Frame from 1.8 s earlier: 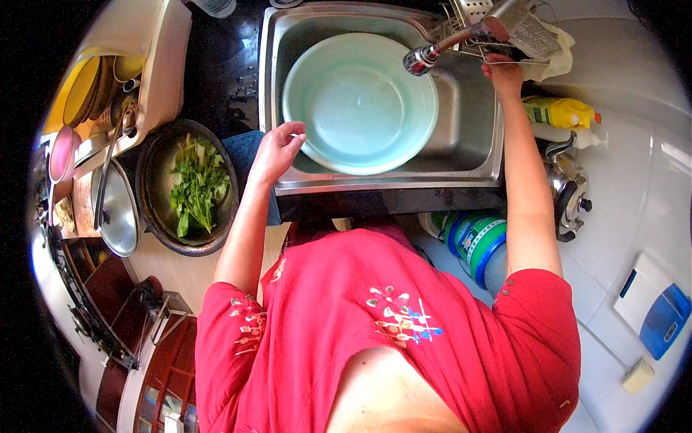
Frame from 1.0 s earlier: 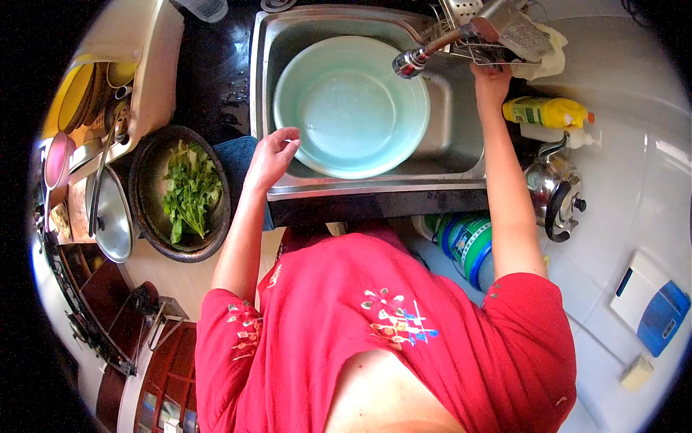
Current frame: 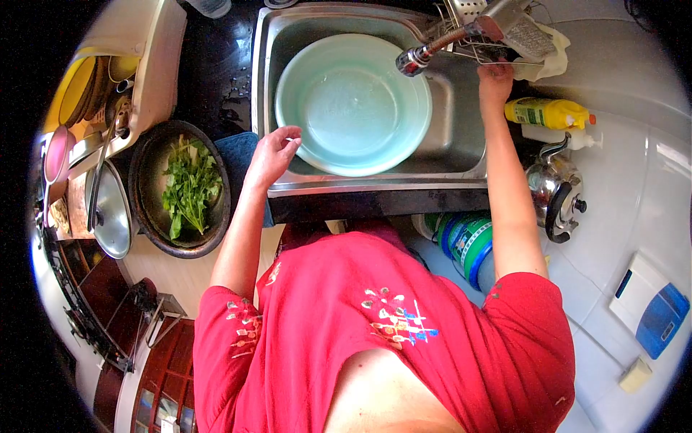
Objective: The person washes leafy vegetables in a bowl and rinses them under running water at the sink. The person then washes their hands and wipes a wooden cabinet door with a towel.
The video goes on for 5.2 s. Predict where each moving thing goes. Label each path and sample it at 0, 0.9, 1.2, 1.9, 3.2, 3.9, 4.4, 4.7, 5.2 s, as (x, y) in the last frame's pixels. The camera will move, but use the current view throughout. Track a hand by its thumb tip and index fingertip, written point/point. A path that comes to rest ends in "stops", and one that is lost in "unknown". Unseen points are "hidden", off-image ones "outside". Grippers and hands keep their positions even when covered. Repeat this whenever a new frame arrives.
left hand: (297, 140)/(296, 131) (295, 140)/(295, 132) (296, 141)/(296, 134) (298, 141)/(298, 133) (300, 135)/(299, 127) (300, 133)/(299, 124) (298, 128)/(298, 119) (305, 127)/(309, 100) (292, 121)/(301, 101)
right hand: (480, 66)/(496, 62) (479, 71)/(496, 67) (475, 67)/(494, 65) (484, 65)/(486, 65) (470, 51)/(468, 55) (474, 48)/(468, 53) (466, 72)/(458, 75) (392, 101)/(384, 100) (360, 137)/(361, 124)

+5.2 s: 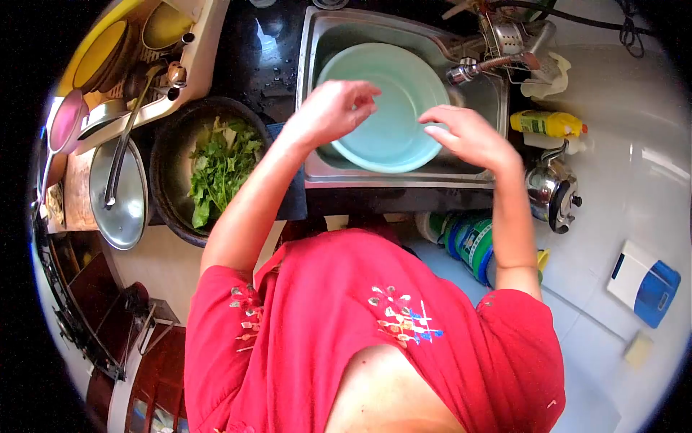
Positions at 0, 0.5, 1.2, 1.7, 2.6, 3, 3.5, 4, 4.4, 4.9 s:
left hand: (370, 110)/(376, 94) (359, 139)/(372, 114) (373, 138)/(407, 96) (533, 254)/(556, 198) (192, 326)/(185, 311) (166, 382)/(162, 377) (209, 424)/(206, 420) outside outside outside
right hand: (431, 130)/(426, 120) (387, 136)/(385, 132) (425, 150)/(416, 146) (596, 254)/(587, 256) (356, 138)/(349, 112) (150, 321)/(143, 312) (159, 366)/(157, 360) (230, 421)/(231, 419) outside outside

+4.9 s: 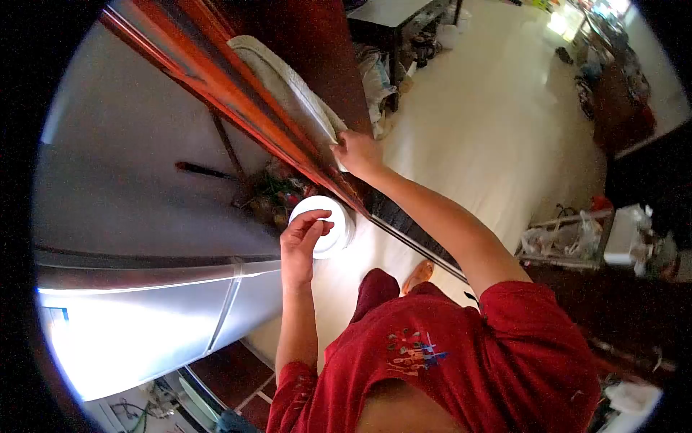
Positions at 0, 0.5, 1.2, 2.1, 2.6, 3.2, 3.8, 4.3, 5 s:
pale green-white towel: (297, 95) (353, 102) (323, 123) (300, 118) (339, 122) (292, 113) (328, 85) (358, 113) (330, 130)
left hand: (319, 222)/(325, 213) (392, 108)/(392, 100) (377, 82)/(359, 80) (327, 60)/(311, 62) (314, 92)/(296, 93) (326, 101)/(311, 101) (328, 61)/(332, 74) (267, 11)/outside (313, 109)/(297, 105)
right hand: (336, 145)/(344, 140) (405, 103)/(407, 102) outside outside outside (320, 105)/(305, 98) (341, 89)/(320, 87) (334, 107)/(317, 109) (402, 162)/(365, 153)

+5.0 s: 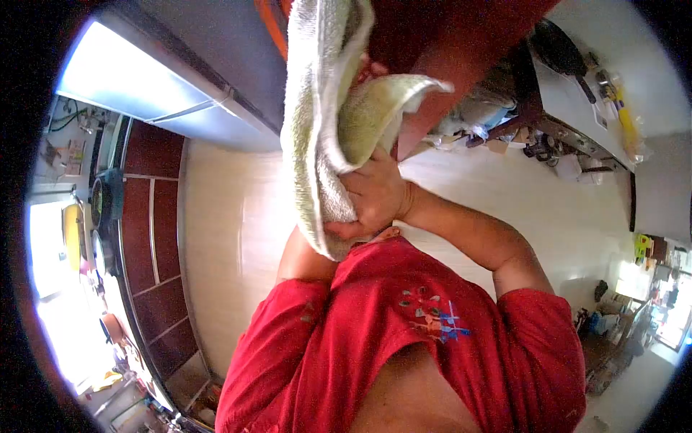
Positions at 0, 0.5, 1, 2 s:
pale green-white towel: (335, 119) (369, 82) (368, 78) (360, 81)
left hand: (333, 91)/(336, 71) (398, 162)/(385, 122) (412, 116)/(412, 97) (344, 131)/(363, 118)
right hand: (327, 216)/(316, 175) (376, 103)/(384, 106) (347, 167)/(356, 135) (413, 115)/(375, 112)

